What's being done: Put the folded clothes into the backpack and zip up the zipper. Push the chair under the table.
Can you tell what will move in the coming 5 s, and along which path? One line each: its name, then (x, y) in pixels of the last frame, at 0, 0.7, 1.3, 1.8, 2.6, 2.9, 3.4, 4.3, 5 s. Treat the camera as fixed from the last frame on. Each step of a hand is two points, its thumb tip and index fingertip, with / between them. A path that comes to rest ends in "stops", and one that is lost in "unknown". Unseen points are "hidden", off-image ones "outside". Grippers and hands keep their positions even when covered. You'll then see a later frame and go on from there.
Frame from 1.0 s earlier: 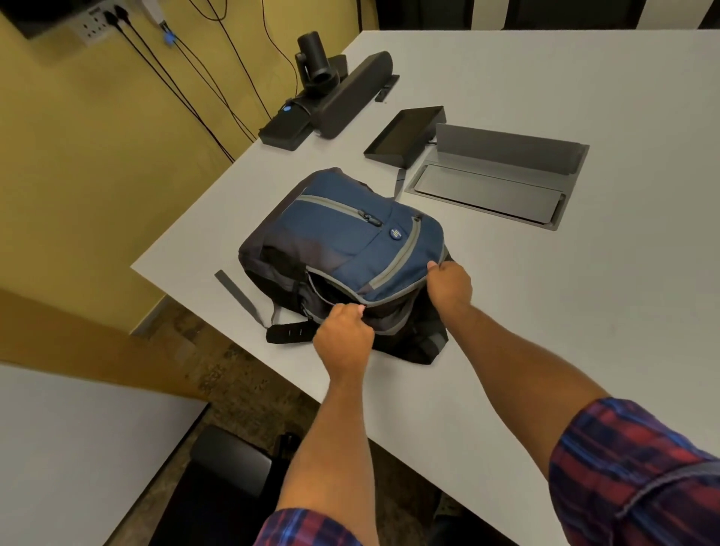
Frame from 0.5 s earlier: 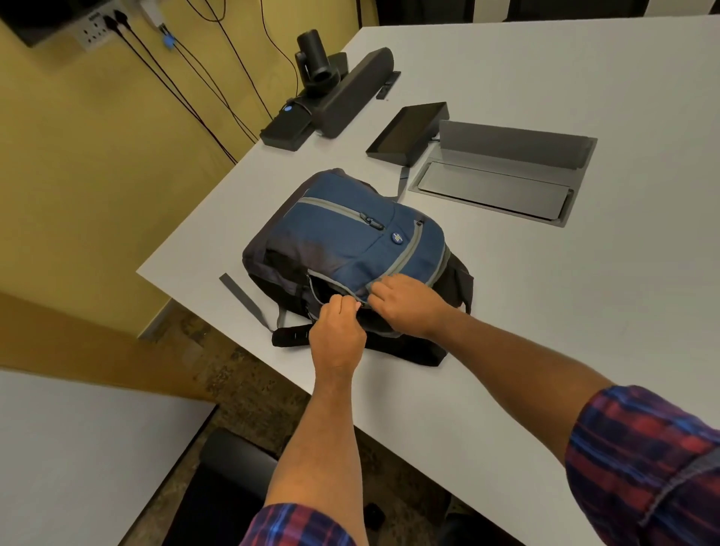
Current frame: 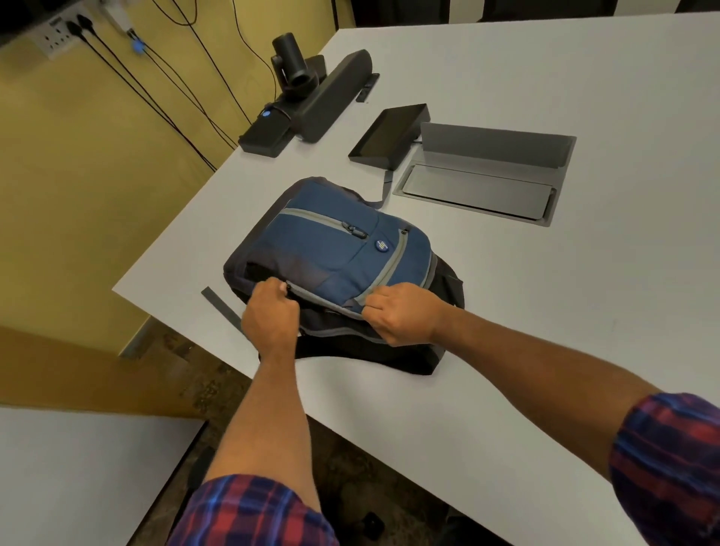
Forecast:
blue and gray backpack: (341, 270) (331, 271) (293, 259) (269, 249) (273, 260) stops
left hand: (278, 289)/(283, 295) (374, 318)/(326, 305) (253, 293)/(223, 277) (301, 320)/(271, 276) (368, 304)/(336, 259) (478, 337)/(444, 278) (706, 469)/(673, 372) outside/(717, 488) outside/(335, 538)
right hand: (372, 325)/(370, 317) (398, 270)/(418, 254) (333, 297)/(369, 272) (306, 276)/(320, 255) (369, 294)/(377, 256) (497, 322)/(516, 279) outside outside (501, 525)/(483, 450)

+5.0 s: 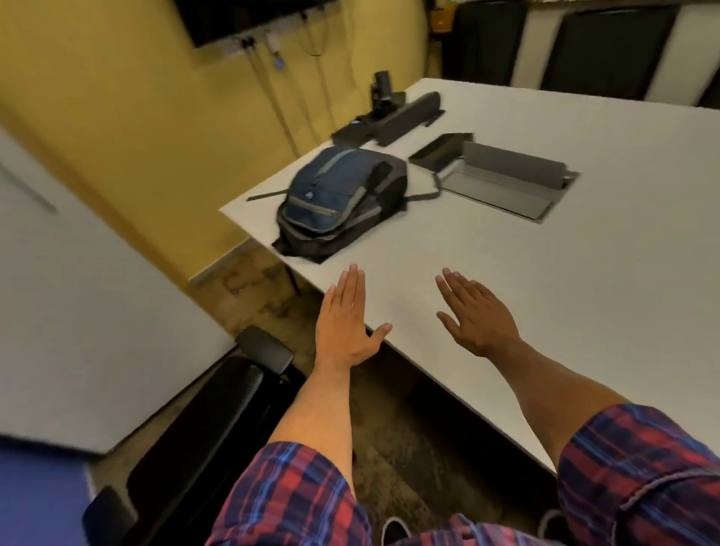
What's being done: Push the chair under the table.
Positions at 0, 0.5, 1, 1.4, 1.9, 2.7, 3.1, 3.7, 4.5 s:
black office chair: (208, 445) (208, 445) (208, 445) (190, 467) (196, 458) (230, 424) (268, 382) (289, 350) (292, 332)
left hand: (389, 322)/(358, 272) (252, 368)/(195, 338) (169, 472)/(132, 482) (169, 473)/(170, 518) (179, 470)/(176, 513) (196, 454)/(190, 482) (210, 414)/(208, 426) (226, 354)/(215, 341) (257, 309)/(247, 300)
right hand: (443, 310)/(445, 276) (284, 340)/(272, 312) (185, 438)/(169, 406) (197, 469)/(211, 422) (206, 470)/(233, 418) (214, 473)/(261, 428) (223, 447)/(270, 418) (237, 400)/(286, 391) (264, 360)/(312, 359)

